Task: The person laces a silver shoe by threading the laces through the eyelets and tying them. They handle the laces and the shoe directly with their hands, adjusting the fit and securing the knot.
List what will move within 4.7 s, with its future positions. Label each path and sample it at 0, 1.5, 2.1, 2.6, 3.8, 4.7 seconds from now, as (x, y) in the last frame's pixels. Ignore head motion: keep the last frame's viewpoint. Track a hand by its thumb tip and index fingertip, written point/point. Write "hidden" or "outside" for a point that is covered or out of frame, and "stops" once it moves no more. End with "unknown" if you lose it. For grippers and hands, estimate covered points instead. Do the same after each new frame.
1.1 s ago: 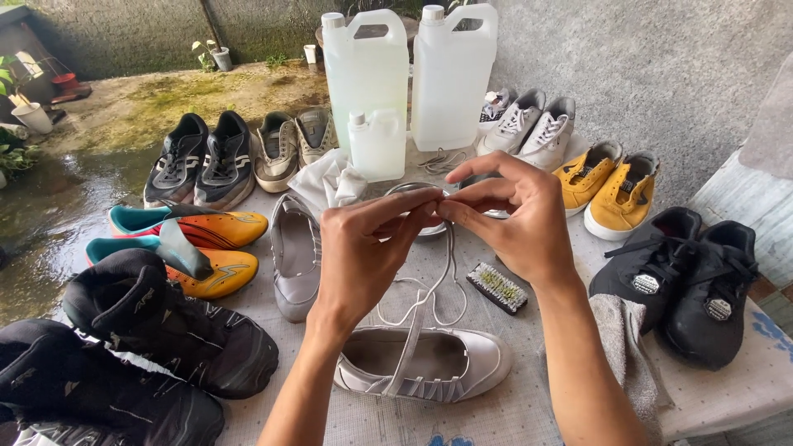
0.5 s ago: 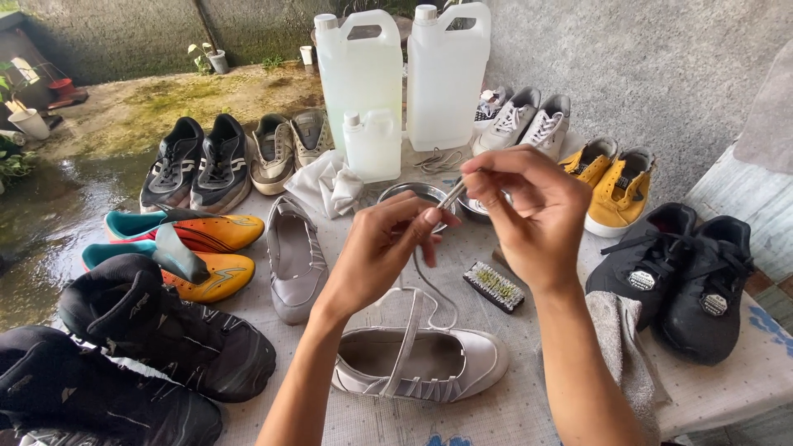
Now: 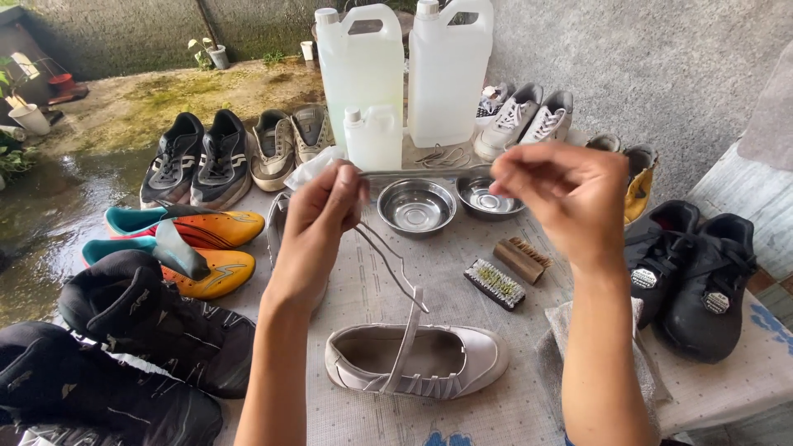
grey shoelace: (387, 258) (380, 213) (402, 234) (365, 200) (402, 204) (409, 195)
left hand: (348, 172)/(364, 208) (326, 167)/(348, 176) (384, 170)/(399, 196) (307, 167)/(323, 199) (390, 186)/(403, 203) (404, 184)/(420, 174)
right hand: (494, 173)/(500, 160) (416, 262)/(417, 261) (369, 245)/(360, 196) (402, 202)/(400, 229) (419, 214)/(414, 226) (405, 200)/(402, 210)

